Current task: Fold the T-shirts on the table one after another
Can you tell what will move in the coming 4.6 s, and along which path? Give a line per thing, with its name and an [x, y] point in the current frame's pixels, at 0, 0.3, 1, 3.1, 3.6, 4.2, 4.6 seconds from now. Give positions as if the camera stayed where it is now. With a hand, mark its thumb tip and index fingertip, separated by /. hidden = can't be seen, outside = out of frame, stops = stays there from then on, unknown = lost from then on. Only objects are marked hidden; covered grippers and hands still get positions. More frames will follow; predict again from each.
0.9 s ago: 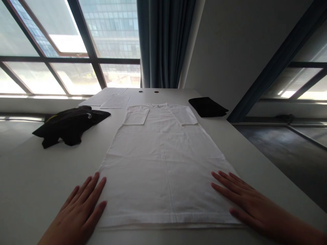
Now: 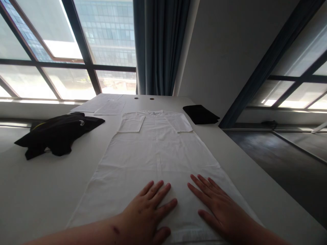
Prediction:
white T-shirt: [157, 167] [158, 165] [160, 164] [142, 162] [145, 158] [165, 157] [170, 159]
left hand: [166, 233]/[179, 204] [159, 240]/[180, 228] [123, 213]/[134, 190] [77, 217]/[80, 215] [72, 229]/[65, 242] [124, 237]/[128, 230] [147, 228]/[150, 199]
right hand: [197, 212]/[186, 186] [199, 208]/[189, 184] [202, 206]/[194, 182] [122, 120]/[123, 120] [128, 114]/[129, 115] [151, 118]/[150, 117] [152, 120]/[153, 117]

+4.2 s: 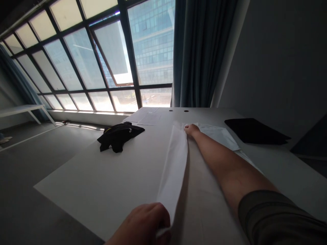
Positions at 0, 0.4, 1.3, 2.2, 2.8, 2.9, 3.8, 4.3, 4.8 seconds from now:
white T-shirt: [202, 174] [208, 178] [195, 166] [195, 167] [197, 169] [198, 169] [205, 166] [205, 166] [212, 168]
left hand: [161, 236]/[165, 231] [181, 243]/[184, 213] [184, 181]/[184, 167] stops
right hand: [186, 130]/[185, 129] [187, 132]/[187, 129] [173, 128]/[176, 124] [180, 124]/[183, 123] [185, 125]/[189, 125] [184, 125]/[189, 125] [204, 128]/[207, 126] [204, 127]/[208, 126] [225, 142]/[221, 139]

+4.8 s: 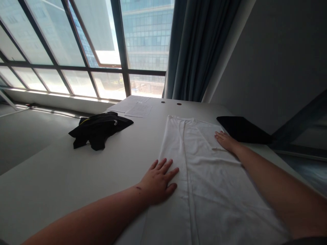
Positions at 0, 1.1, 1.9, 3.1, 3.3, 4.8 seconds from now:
white T-shirt: [204, 167] [208, 191] [215, 186] [234, 210] [196, 188] [192, 180]
left hand: [176, 186]/[179, 170] [187, 220]/[194, 199] outside outside outside outside/[176, 239]
right hand: [217, 139]/[212, 136] [244, 158]/[236, 154] [268, 147]/[247, 153] unknown

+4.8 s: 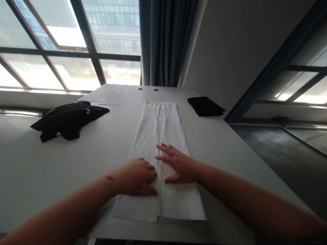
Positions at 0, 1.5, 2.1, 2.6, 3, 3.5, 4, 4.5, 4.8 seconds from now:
white T-shirt: [159, 146] [162, 148] [168, 145] [164, 140] [164, 137] [163, 134] [162, 136] stops
left hand: [154, 193]/[147, 186] [119, 200]/[140, 194] [147, 170]/[147, 171] [144, 144]/[142, 145] [145, 134]/[144, 134] [158, 147]/[159, 138] [153, 146]/[152, 135] [145, 135]/[146, 134] [142, 134]/[141, 136]
right hand: [165, 183]/[156, 158] [207, 189]/[197, 196] [211, 182]/[205, 184] [191, 147]/[187, 146] [183, 137]/[181, 135] [181, 141]/[176, 135] [172, 152]/[168, 140] [164, 143]/[156, 133] [162, 138]/[156, 131]

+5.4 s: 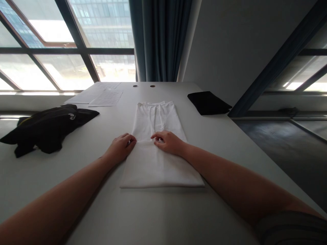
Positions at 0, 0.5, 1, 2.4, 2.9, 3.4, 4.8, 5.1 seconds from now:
left hand: [135, 141]/[135, 143] [134, 141]/[134, 143] [141, 147]/[144, 139] [130, 132]/[130, 125] [131, 128]/[130, 129] [134, 129]/[134, 129] [129, 136]/[139, 133] [127, 132]/[131, 130]
right hand: [155, 143]/[151, 140] [154, 144]/[153, 143] [157, 139]/[161, 143] [161, 139]/[163, 142] stops

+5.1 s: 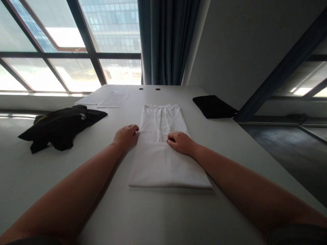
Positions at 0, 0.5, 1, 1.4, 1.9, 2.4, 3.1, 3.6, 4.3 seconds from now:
white T-shirt: [165, 146] [165, 145] [165, 145] [165, 145] [164, 145] [165, 146] [165, 146] [165, 147] [167, 177]
left hand: [134, 132]/[138, 131] [133, 134]/[137, 135] [133, 134]/[137, 136] [134, 129]/[133, 131] [158, 145]/[156, 141] [153, 142]/[151, 144] [141, 165]/[143, 154] [138, 169]/[140, 170] [129, 204]/[121, 202]
right hand: [168, 141]/[169, 143] [168, 141]/[169, 143] [168, 141]/[169, 144] [168, 141]/[169, 144] [167, 141]/[169, 144] [165, 142]/[170, 144] [196, 164]/[193, 148] [200, 170]/[194, 167] [209, 192]/[202, 188]

